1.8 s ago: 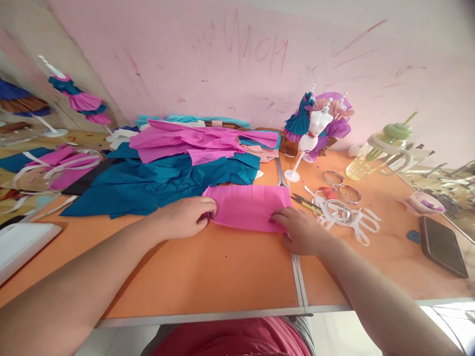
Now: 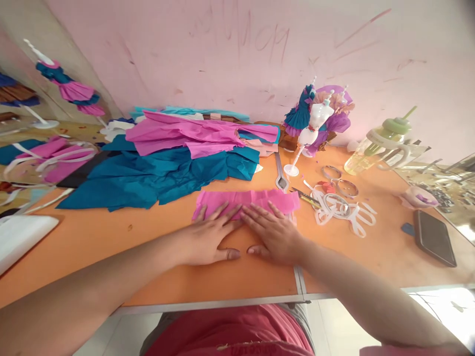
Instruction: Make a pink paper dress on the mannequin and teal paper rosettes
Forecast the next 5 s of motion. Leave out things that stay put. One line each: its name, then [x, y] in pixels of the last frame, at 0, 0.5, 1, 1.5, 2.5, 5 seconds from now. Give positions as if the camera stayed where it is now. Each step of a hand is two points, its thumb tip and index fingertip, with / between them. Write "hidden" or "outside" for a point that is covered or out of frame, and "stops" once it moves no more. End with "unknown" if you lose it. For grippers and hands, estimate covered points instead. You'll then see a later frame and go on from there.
pink paper sheet: [246, 204] [230, 203] [249, 204] [255, 207] [278, 201] [260, 178]
small white mannequin on a stand: [313, 127] [313, 127] [313, 127] [313, 127] [313, 127] [268, 154]
left hand: [240, 254]/[246, 217] [228, 253]/[234, 216] [240, 259]/[247, 220] [227, 236]/[231, 203] [227, 213]/[240, 216] [234, 122]/[256, 116]
right hand: [250, 249]/[243, 213] [272, 222]/[272, 199] [252, 243]/[246, 212] [260, 237]/[256, 209] [258, 229]/[256, 200] [266, 138]/[274, 129]

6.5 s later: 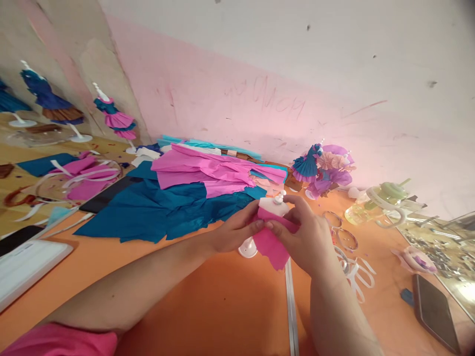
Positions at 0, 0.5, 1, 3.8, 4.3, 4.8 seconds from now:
pink paper sheet: [272, 242] [278, 239] [270, 234] [249, 256] [259, 265] [264, 228]
small white mannequin on a stand: [272, 212] [266, 208] [260, 205] hidden [265, 239] [273, 212]
left hand: [265, 220]/[274, 207] [256, 209]/[269, 197] [246, 204]/[262, 200] unknown
right hand: [272, 220]/[281, 201] [286, 219]/[284, 216] [283, 221]/[281, 220] [261, 235]/[255, 229] [266, 243]/[255, 227] [278, 212]/[271, 196]

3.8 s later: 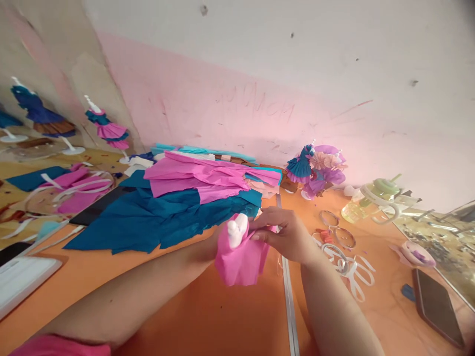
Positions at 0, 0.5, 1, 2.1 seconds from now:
pink paper sheet: [240, 259] [255, 268] [260, 230] [247, 226]
small white mannequin on a stand: hidden [245, 239] [261, 213] [244, 205]
right hand: [251, 237]/[246, 231] [256, 244]/[245, 229] [269, 213]/[262, 197] [252, 224]/[266, 196]

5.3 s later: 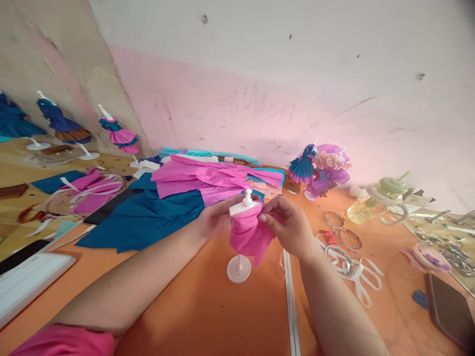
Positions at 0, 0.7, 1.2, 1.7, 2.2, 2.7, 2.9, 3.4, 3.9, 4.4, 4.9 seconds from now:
pink paper sheet: [249, 233] [256, 226] [250, 222] [246, 226] [243, 244] [253, 219] [255, 220] [261, 224] [252, 246] [251, 215] [255, 221]
small white mannequin on a stand: [244, 220] [250, 214] [243, 212] [244, 210] [247, 231] [258, 211] [259, 211] [266, 212] [256, 235] [251, 211] [253, 213]
left hand: [236, 203]/[258, 201] [251, 217]/[258, 200] [240, 205]/[250, 201] [236, 209]/[252, 202] [251, 221]/[262, 215] [259, 225]/[269, 216] [266, 237]/[268, 226] [242, 207]/[269, 210] [244, 230]/[266, 224] [250, 215]/[255, 200] [249, 217]/[255, 203]
right hand: [258, 216]/[265, 217] [261, 210]/[267, 214] [260, 210]/[263, 210] [258, 215]/[260, 212] [254, 232]/[254, 200] [260, 215]/[260, 205] [260, 215]/[262, 203] [270, 208]/[274, 203] [269, 222]/[257, 214] [262, 213]/[270, 216] [269, 210]/[272, 212]

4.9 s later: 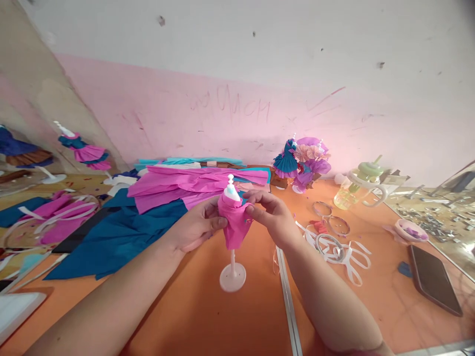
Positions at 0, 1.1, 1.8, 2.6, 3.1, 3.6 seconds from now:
pink paper sheet: [235, 222] [215, 248] hidden [179, 246] [184, 254] [178, 258]
small white mannequin on a stand: [232, 214] [207, 255] hidden [158, 247] [160, 252] [155, 260]
small yellow-handled snips: hidden [288, 235] [233, 280] [208, 272] [212, 277] [207, 277]
left hand: [229, 218]/[236, 203] [213, 241]/[217, 240] unknown
right hand: [246, 208]/[251, 210] [295, 240]/[295, 237] [230, 291]/[225, 287] [213, 280]/[215, 290] [210, 282]/[214, 288] [206, 287]/[211, 286]

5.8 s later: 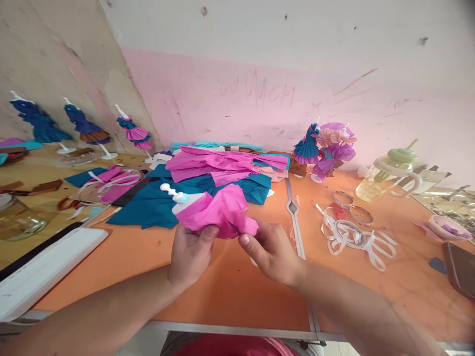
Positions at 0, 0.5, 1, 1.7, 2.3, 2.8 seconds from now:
pink paper sheet: [217, 213] [218, 214] [220, 220] [223, 229] [223, 218] [226, 217]
small white mannequin on a stand: [193, 206] [195, 208] [197, 213] [201, 222] [201, 212] [203, 214]
small yellow-handled snips: hidden hidden [239, 235] [244, 247] [245, 242] [248, 238]
narrow pink paper offcut: hidden hidden [256, 232] [268, 244] [267, 241] [269, 234]
right hand: [239, 237]/[243, 245] [238, 242]/[246, 247] [241, 247]/[253, 254] [244, 260]/[251, 259] [243, 254]/[250, 258] [248, 247]/[254, 256]

